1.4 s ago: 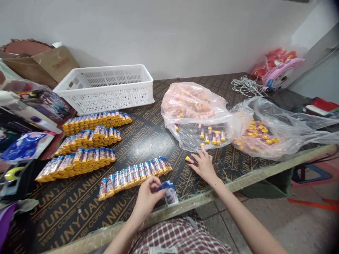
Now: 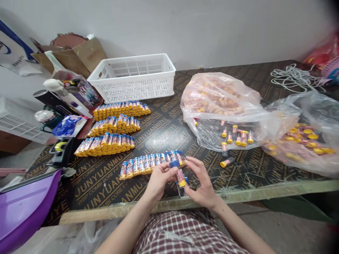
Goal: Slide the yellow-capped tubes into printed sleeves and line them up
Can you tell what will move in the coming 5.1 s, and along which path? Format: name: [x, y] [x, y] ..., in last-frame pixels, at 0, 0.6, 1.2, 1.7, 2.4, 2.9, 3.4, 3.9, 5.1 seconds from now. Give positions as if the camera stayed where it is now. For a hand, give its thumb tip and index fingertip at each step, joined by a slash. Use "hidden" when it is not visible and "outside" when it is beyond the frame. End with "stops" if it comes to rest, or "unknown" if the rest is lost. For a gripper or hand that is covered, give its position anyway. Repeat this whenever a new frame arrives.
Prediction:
yellow-capped tube: [180, 176] [184, 182] [182, 182] [126, 169] hidden hidden hidden hidden hidden
yellow-capped tube: [227, 162] [227, 162] [227, 162] [227, 162] [226, 163] [225, 163] [205, 159] [190, 161] [187, 180]
blue-topped printed sleeve: [177, 170] [182, 175] [180, 175] [126, 164] hidden hidden hidden hidden hidden
blue-topped printed sleeve: hidden hidden hidden hidden hidden [181, 180] [175, 158] [171, 158] [184, 173]
left hand: [179, 168]/[179, 164] [186, 176]/[186, 173] [185, 176]/[184, 174] [133, 162]/[127, 164] [179, 182]/[177, 181] [176, 181]/[177, 184] [177, 161]/[173, 159] [167, 154]/[166, 158] [189, 173]/[188, 175]
right hand: [188, 182]/[185, 163] [190, 191]/[184, 164] [187, 190]/[184, 163] [189, 170]/[194, 148] [219, 155]/[218, 147] [228, 166]/[222, 162] [209, 164]/[209, 156] [197, 172]/[196, 165] [190, 188]/[188, 161]

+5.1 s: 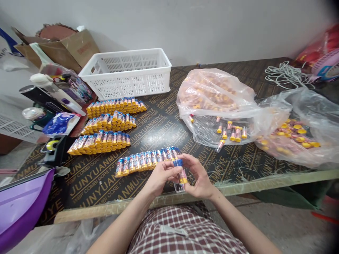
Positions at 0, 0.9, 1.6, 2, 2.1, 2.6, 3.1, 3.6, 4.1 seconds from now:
yellow-capped tube: [182, 175] [170, 155] hidden hidden hidden hidden hidden hidden hidden
yellow-capped tube: [220, 145] [220, 145] [222, 144] [222, 143] [219, 147] [201, 153] [187, 156] [175, 157] [176, 165]
blue-topped printed sleeve: [180, 169] [169, 151] hidden hidden hidden hidden hidden hidden hidden
blue-topped printed sleeve: hidden hidden hidden hidden hidden [179, 170] [167, 153] stops
left hand: [184, 169]/[183, 170] [173, 150]/[168, 144] [180, 178]/[178, 176] [175, 175]/[175, 177] [174, 175]/[174, 178] [177, 169]/[171, 168] [162, 148]/[161, 151] [164, 148]/[165, 151] [172, 154]/[169, 151]
right hand: [185, 183]/[183, 156] [186, 151]/[187, 143] [211, 141]/[220, 135] [217, 143]/[222, 137] [216, 144]/[219, 137] [202, 156]/[201, 150] [193, 165]/[193, 157] [186, 169]/[180, 162] [185, 171]/[179, 160]

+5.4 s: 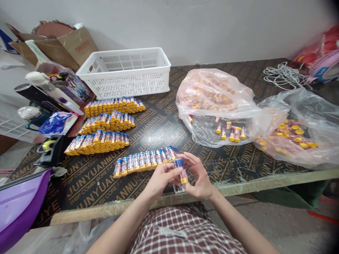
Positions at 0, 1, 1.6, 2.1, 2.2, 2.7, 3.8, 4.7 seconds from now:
yellow-capped tube: hidden hidden hidden hidden hidden [194, 168] [196, 157] [185, 157]
blue-topped printed sleeve: hidden hidden hidden hidden hidden [178, 176] [176, 177] [164, 155]
left hand: [184, 169]/[185, 173] [173, 159]/[170, 161] [172, 176]/[173, 181] [172, 177]/[173, 182] [173, 178]/[173, 183] [181, 182]/[177, 174] [170, 179]/[174, 181] [160, 149]/[159, 154]
right hand: [185, 183]/[185, 155] [189, 150]/[190, 140] [220, 126]/[226, 124] [222, 135]/[226, 136] [218, 142]/[222, 141] [197, 171]/[196, 168] [199, 161]/[198, 155] [191, 167]/[190, 157]

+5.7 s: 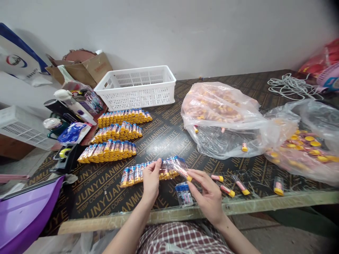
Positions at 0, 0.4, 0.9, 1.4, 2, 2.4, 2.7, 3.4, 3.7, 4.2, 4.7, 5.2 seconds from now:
yellow-capped tube: [182, 171] [180, 175] [185, 185] [184, 185] [184, 185] [168, 168] hidden hidden hidden hidden hidden hidden
yellow-capped tube: [216, 178] [216, 178] [216, 178] [216, 178] [216, 178] [216, 178] [216, 178] [216, 174] [215, 175] [200, 168] [184, 174] [185, 181]
blue-topped printed sleeve: [168, 165] [174, 165] [183, 177] [182, 178] [181, 177] [167, 163] hidden hidden hidden hidden hidden hidden
blue-topped printed sleeve: hidden hidden hidden hidden hidden hidden hidden hidden [185, 190] [174, 165] [170, 165] [182, 174]
left hand: [162, 160]/[164, 166] [175, 166]/[175, 163] [187, 179]/[188, 178] [187, 179]/[188, 177] [186, 177]/[187, 176] [173, 162]/[165, 154] [177, 173]/[176, 175] [177, 189]/[178, 191] [182, 192]/[181, 193] [173, 163]/[171, 165] [167, 160]/[168, 165] [185, 175]/[186, 175]
right hand: [191, 182]/[188, 174] [190, 183]/[184, 170] [191, 194]/[184, 166] [190, 195]/[186, 166] [187, 193]/[187, 164] [193, 162]/[193, 152] [192, 163]/[188, 156] [213, 176]/[211, 173] [212, 174]/[212, 176] [202, 174]/[200, 167] [193, 183]/[188, 173] [191, 188]/[189, 164]

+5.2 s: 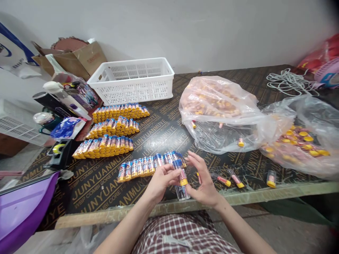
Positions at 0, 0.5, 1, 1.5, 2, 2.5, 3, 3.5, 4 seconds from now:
yellow-capped tube: [182, 176] [185, 181] [165, 162] hidden hidden hidden hidden hidden hidden
yellow-capped tube: [199, 178] [199, 178] [199, 178] [199, 178] [199, 178] [198, 176] [205, 166] [187, 162] [173, 167]
blue-topped printed sleeve: [179, 169] [183, 174] [164, 156] hidden hidden hidden hidden hidden hidden
blue-topped printed sleeve: hidden hidden hidden hidden hidden [181, 185] [183, 184] [166, 160] [165, 160]
left hand: [182, 170]/[183, 169] [186, 175]/[186, 177] [170, 158]/[167, 157] [162, 152]/[160, 149] [178, 183]/[178, 180] [175, 181]/[174, 186] [179, 182]/[177, 181] [160, 154]/[159, 157] [160, 154]/[161, 157]
right hand: [188, 182]/[187, 159] [189, 190]/[185, 159] [183, 176]/[190, 148] [184, 162]/[183, 150] [199, 165]/[198, 157] [196, 174]/[196, 170] [207, 166]/[204, 158] [196, 173]/[193, 164] [186, 178]/[180, 169]

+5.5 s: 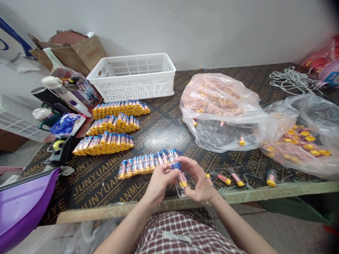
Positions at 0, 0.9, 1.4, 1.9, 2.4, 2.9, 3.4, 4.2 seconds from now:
yellow-capped tube: [210, 181] [210, 181] [207, 177] [201, 164] [189, 165] [177, 167] [183, 179] [184, 180]
blue-topped printed sleeve: hidden hidden [181, 184] [182, 178] [169, 158] [170, 159] [181, 172] [181, 173]
left hand: [181, 171]/[181, 169] [180, 179]/[177, 178] [176, 180]/[176, 183] [179, 176]/[174, 175] [163, 152]/[161, 155] [166, 154]/[167, 154] [183, 171]/[185, 170] [184, 174]/[184, 171]
right hand: [186, 187]/[181, 160] [212, 163]/[211, 152] [204, 177]/[203, 170] [205, 167]/[203, 161] [197, 177]/[195, 169] [188, 180]/[183, 171] [189, 188]/[183, 160] [189, 190]/[185, 161]

